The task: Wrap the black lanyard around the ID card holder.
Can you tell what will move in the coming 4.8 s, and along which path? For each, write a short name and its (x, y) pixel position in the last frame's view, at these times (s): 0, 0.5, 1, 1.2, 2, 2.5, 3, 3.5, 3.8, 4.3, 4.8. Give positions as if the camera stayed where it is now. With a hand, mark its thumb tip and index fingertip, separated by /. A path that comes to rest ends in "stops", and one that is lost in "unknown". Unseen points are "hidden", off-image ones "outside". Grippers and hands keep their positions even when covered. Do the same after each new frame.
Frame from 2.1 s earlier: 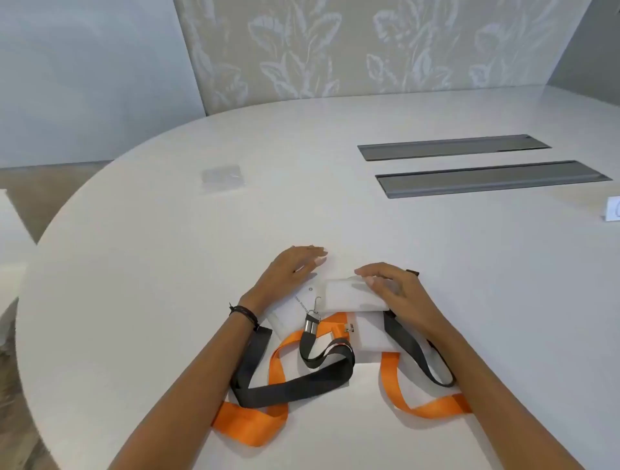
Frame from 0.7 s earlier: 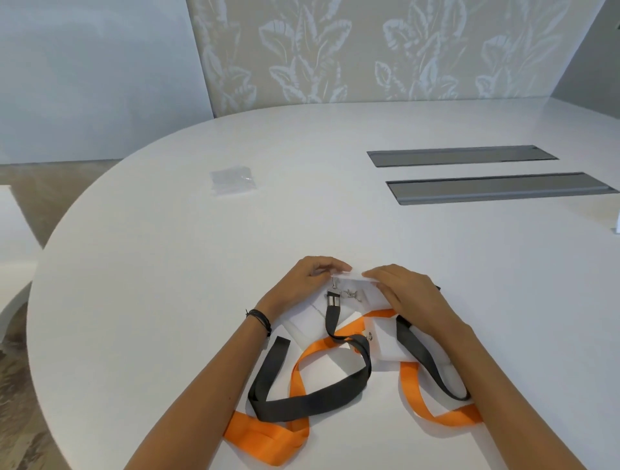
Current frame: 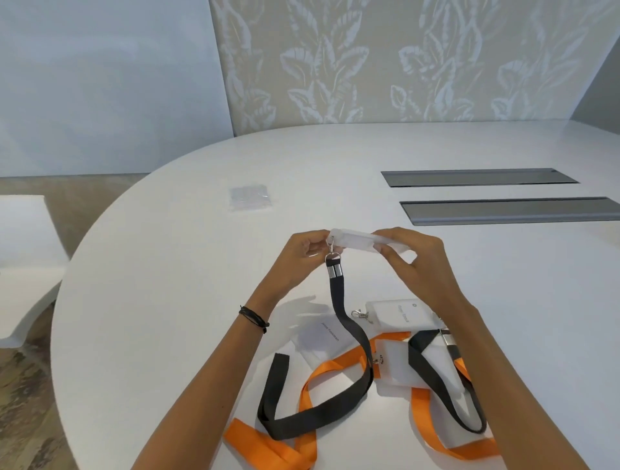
ID card holder with black lanyard: (362, 240) (369, 215) (381, 195) (382, 201) (395, 211) (384, 209) (374, 212) (371, 203) (355, 180) (344, 174) (374, 195)
left hand: (337, 252)/(348, 243) (345, 212)/(350, 207) (363, 187)/(365, 184) (362, 197)/(366, 191) (381, 193)/(391, 188) (378, 197)/(386, 180) (368, 198)/(372, 184) (364, 190)/(367, 177) (338, 170)/(336, 159) (317, 155)/(317, 136) (357, 180)/(367, 169)
right hand: (379, 245)/(375, 233) (396, 222)/(393, 214) (407, 205)/(384, 214) (388, 212)/(366, 204) (386, 219)/(380, 214) (390, 212)/(384, 203) (393, 213)/(400, 190) (387, 218)/(399, 188) (380, 215)/(381, 191) (371, 231)/(372, 226) (383, 227)/(385, 225)

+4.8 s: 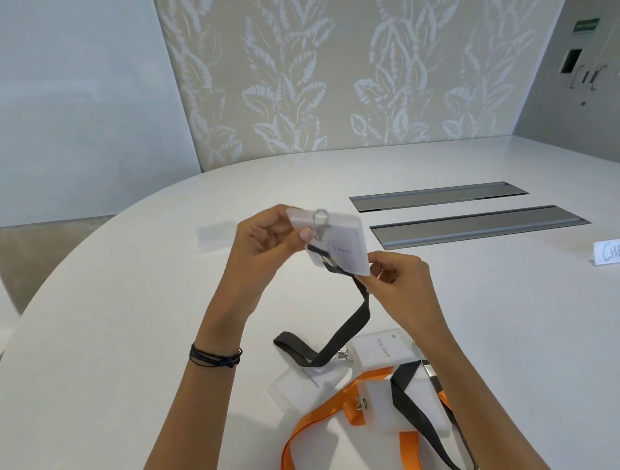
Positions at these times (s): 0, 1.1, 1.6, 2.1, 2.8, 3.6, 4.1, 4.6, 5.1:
ID card holder with black lanyard: (334, 241) (351, 278) (344, 268) (336, 261) (330, 253) (319, 249) (316, 255) (315, 246) (311, 230)
left hand: (316, 227)/(323, 218) (348, 274)/(360, 264) (339, 261)/(350, 255) (328, 253)/(331, 253) (324, 239)/(315, 226) (290, 228)/(313, 217) (291, 235)/(309, 223) (306, 234)/(302, 216) (308, 227)/(271, 180)
right hand: (350, 265)/(351, 265) (376, 245)/(371, 232) (384, 239)/(385, 227) (386, 237)/(389, 223) (388, 236)/(422, 179) (345, 276)/(347, 227) (351, 302)/(339, 287) (352, 289)/(338, 284) (352, 283)/(338, 271)

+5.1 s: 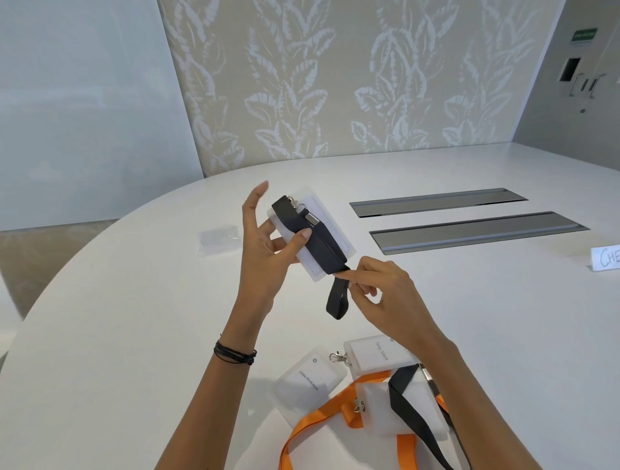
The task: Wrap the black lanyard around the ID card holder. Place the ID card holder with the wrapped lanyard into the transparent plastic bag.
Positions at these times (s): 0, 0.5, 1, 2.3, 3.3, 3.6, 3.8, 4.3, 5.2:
ID card holder with black lanyard: (311, 235) (332, 248) (346, 256) (340, 284) (324, 281) (324, 284) (321, 283) (321, 279) (336, 260)
transparent plastic bag: (220, 240) (220, 240) (220, 240) (220, 240) (220, 240) (231, 234) (229, 230) (232, 201) (250, 232)
left hand: (308, 232)/(272, 186) (326, 251)/(326, 235) (334, 254)/(345, 238) (318, 291)/(330, 260) (226, 242)/(220, 228) (212, 242)/(217, 235) (210, 232)/(215, 229) (221, 211)/(231, 206) (256, 247)/(263, 235)
right hand: (351, 286)/(337, 274) (376, 260)/(351, 252) (369, 253)/(353, 242) (341, 299)/(336, 279) (331, 291)/(326, 273) (330, 293)/(324, 274) (328, 293)/(321, 275) (327, 289)/(321, 272) (335, 272)/(338, 256)

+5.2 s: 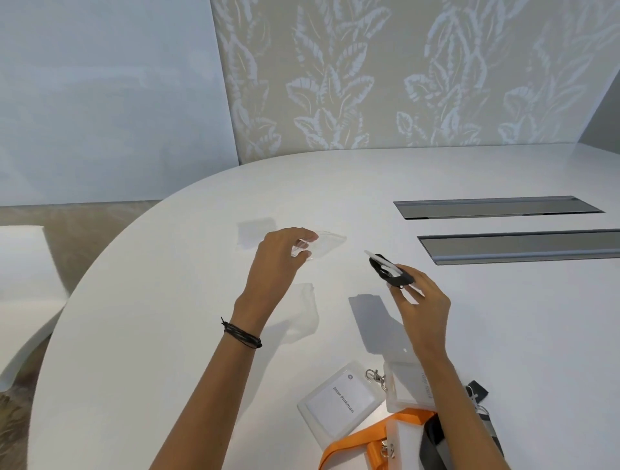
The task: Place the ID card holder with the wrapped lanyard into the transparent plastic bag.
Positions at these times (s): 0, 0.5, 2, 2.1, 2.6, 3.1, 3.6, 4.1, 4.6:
ID card holder with black lanyard: (391, 271) (422, 230) (361, 269) (360, 270) (359, 270) (352, 291) (368, 287) (392, 285) (384, 271)
transparent plastic bag: (320, 244) (332, 247) (346, 269) (347, 271) (356, 274) (350, 293) (368, 289) (392, 286) (383, 272)
left hand: (306, 251)/(315, 238) (322, 254)/(329, 232) (346, 278)/(357, 259) (347, 280)/(359, 263) (353, 281)/(361, 266) (358, 277)/(365, 257) (347, 243)/(357, 237) (313, 284)/(318, 283) (295, 316)/(307, 304)
right hand: (390, 284)/(395, 267) (418, 252)/(431, 235) (366, 282)/(362, 258) (364, 283)/(361, 261) (363, 279)/(360, 244) (359, 286)/(352, 247) (363, 298)/(360, 274) (393, 287)/(393, 286) (391, 275)/(397, 264)

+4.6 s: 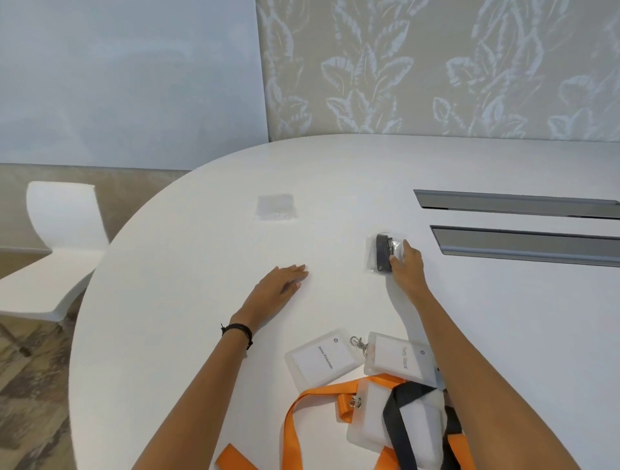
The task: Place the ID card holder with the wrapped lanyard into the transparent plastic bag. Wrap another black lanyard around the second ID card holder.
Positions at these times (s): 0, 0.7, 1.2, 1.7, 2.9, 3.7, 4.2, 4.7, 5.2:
second ID card holder with black lanyard: (400, 359) (400, 359) (402, 359) (412, 354) (382, 262) (375, 248) (381, 231) (375, 220) (359, 211)
left hand: (295, 283)/(309, 274) (292, 289)/(301, 277) (292, 299)/(300, 285) (292, 295)/(300, 282) (368, 249)/(377, 245) (360, 240)/(368, 236) (367, 228)/(367, 226) (365, 217)/(354, 185) (341, 218)/(365, 193)
right hand: (394, 258)/(402, 248) (410, 342)/(400, 324) (412, 383)/(403, 328) (420, 355)/(418, 344) (412, 259)/(407, 239) (434, 269)/(428, 255) (416, 262)/(414, 234) (389, 281)/(380, 236) (372, 288)/(363, 246)

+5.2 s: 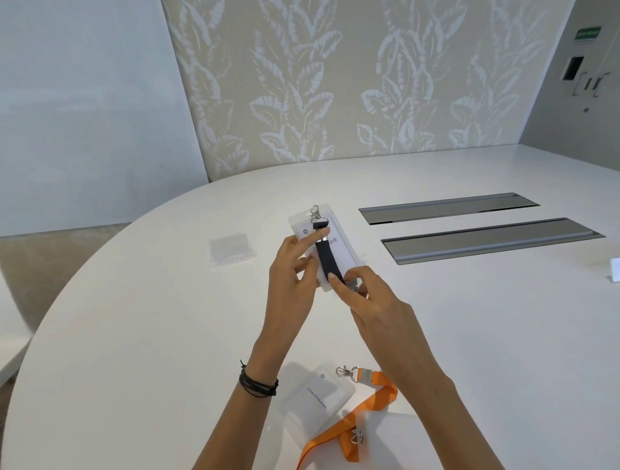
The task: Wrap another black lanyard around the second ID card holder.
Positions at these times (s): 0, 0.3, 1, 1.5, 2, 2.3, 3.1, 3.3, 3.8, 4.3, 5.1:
second ID card holder with black lanyard: (325, 246) (312, 242) (323, 229) (341, 246) (359, 279) (357, 290) (338, 287) (335, 286) (326, 276) (332, 269) (332, 263)
left hand: (307, 255)/(326, 229) (311, 249)/(311, 224) (326, 244)/(327, 219) (338, 262)/(313, 233) (345, 290)/(347, 276) (341, 300)/(349, 291) (327, 297)/(327, 283) (325, 295)/(326, 288) (319, 281)/(319, 278) (322, 276)/(323, 267) (322, 266)/(327, 257)
right hand: (350, 317)/(334, 279) (348, 320)/(335, 289) (364, 274)/(352, 263) (354, 271)/(335, 272) (368, 274)/(359, 269) (381, 267)/(371, 263) (403, 260)/(426, 242) (397, 263)/(423, 228) (372, 274)/(411, 219) (342, 303)/(340, 281) (348, 302)/(337, 283)

